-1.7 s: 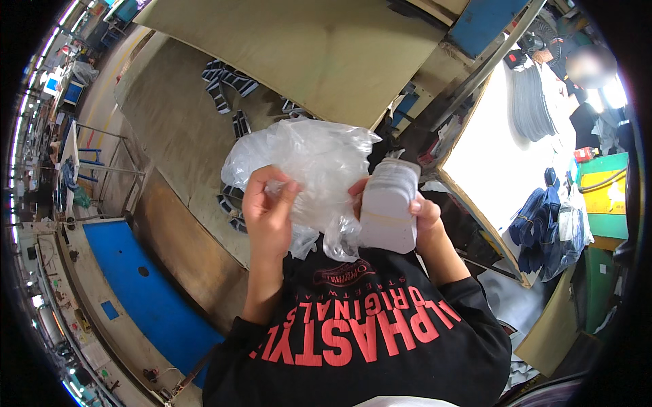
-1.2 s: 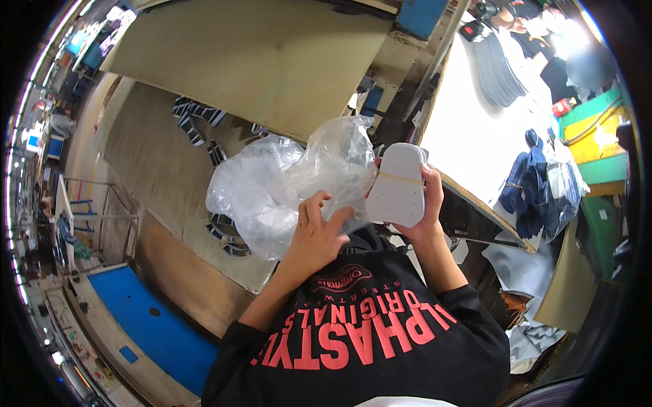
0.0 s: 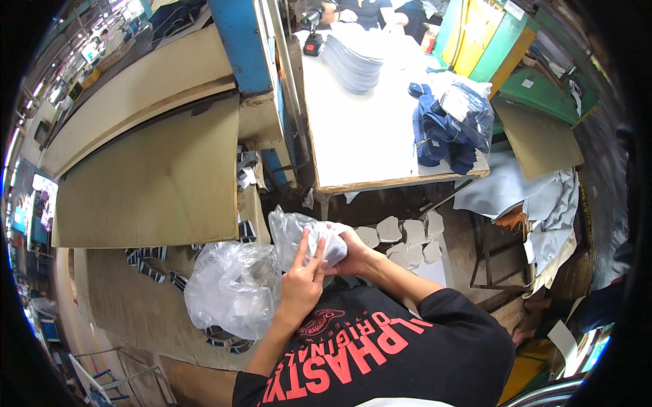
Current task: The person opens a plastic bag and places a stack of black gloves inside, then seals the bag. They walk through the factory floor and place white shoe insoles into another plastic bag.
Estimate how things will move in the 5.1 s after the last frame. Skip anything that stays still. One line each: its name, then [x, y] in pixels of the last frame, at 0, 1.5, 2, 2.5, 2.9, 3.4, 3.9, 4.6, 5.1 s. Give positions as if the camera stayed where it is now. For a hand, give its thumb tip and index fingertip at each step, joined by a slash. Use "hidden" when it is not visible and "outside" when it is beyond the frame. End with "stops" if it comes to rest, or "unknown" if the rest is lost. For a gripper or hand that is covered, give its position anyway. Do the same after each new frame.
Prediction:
large crumpled clear plastic bag: [232, 288] [212, 293] [198, 301] [226, 292] [196, 276] [202, 298] [217, 305] [221, 313] [208, 309]
small clear plastic bag: [301, 236] [280, 288] [299, 251] [327, 210] [323, 210] [301, 213] [352, 200] [352, 200] hidden
left hand: [327, 264]/[326, 241] [240, 302]/[248, 308] [284, 287]/[253, 264] [233, 309]/[230, 300] [175, 299]/[172, 287] [196, 331]/[189, 321] [251, 328]/[240, 323] outside unknown
right hand: [328, 224]/[314, 235] [392, 165]/[389, 160] [304, 262]/[293, 252] [317, 220]/[315, 224] [315, 223]/[312, 227] [285, 236]/[285, 241] [229, 281]/[213, 270] [267, 330]/[251, 316] [288, 386]/[284, 385]

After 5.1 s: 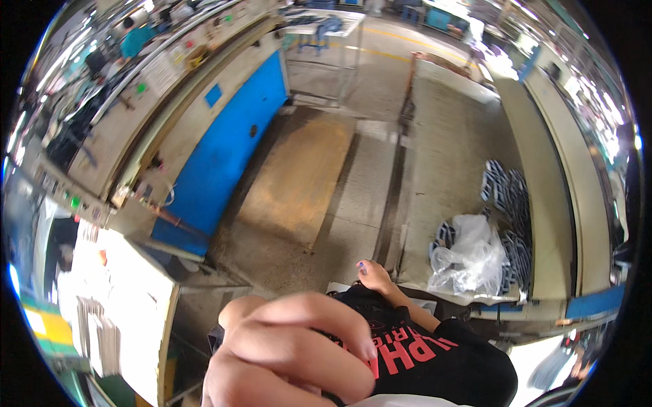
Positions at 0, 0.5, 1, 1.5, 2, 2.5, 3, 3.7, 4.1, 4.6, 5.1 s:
blue pen: [362, 269] [360, 247] [358, 230] [339, 227] [361, 201] [417, 200] [424, 147] [420, 87] [417, 67] [407, 52] hidden
left hand: outside [293, 299]/[288, 299] [299, 334]/[299, 334] [266, 300]/[269, 300] [268, 253]/[270, 257] [325, 158]/[326, 160] [329, 142]/[329, 146] [354, 80]/[353, 84] [354, 64]/[355, 67] [364, 41]/[363, 44] [391, 32]/[389, 35]
right hand: [359, 271]/[359, 266] [368, 267]/[374, 269] [338, 235]/[340, 237] [313, 226]/[317, 229] [363, 205]/[364, 206] [412, 175]/[407, 182] [420, 131]/[420, 137] [428, 103]/[431, 104] [411, 61]/[409, 62] [405, 48]/[404, 49] [421, 50]/[420, 50]

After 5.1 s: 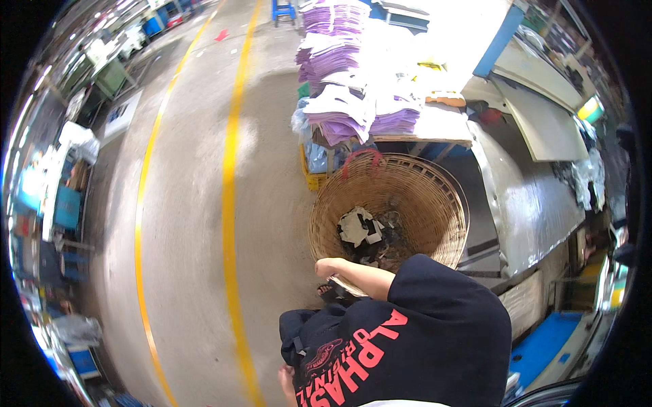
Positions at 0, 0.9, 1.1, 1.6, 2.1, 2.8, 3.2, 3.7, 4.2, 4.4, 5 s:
left hand: [282, 362]/[285, 358] [170, 195]/[175, 197] [177, 190]/[182, 195] [173, 133]/[177, 137] [187, 75]/[189, 77] [199, 48]/[200, 51] [211, 21]/[212, 24] [219, 18]/[221, 20] outside/[230, 0] stops
right hand: [326, 280]/[328, 280] [253, 200]/[258, 207] [247, 164]/[250, 168] [228, 111]/[233, 117] [237, 67]/[238, 73] [241, 32]/[243, 35] [248, 18]/[249, 21] [251, 6]/[252, 9] [259, 2]/[259, 4] outside/[263, 2] outside

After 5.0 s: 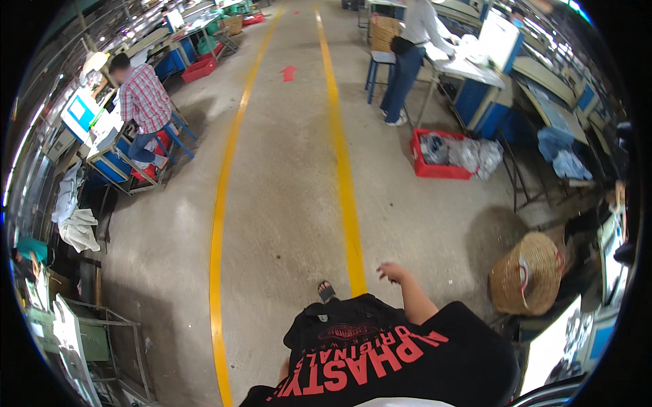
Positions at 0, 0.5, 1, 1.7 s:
left hand: [296, 350]/[298, 349] [251, 206]/[253, 208] [266, 200]/[272, 205] [227, 42]/[231, 38]
right hand: [381, 268]/[378, 271] [384, 226]/[383, 231] [303, 113]/[303, 118] [289, 94]/[292, 96]

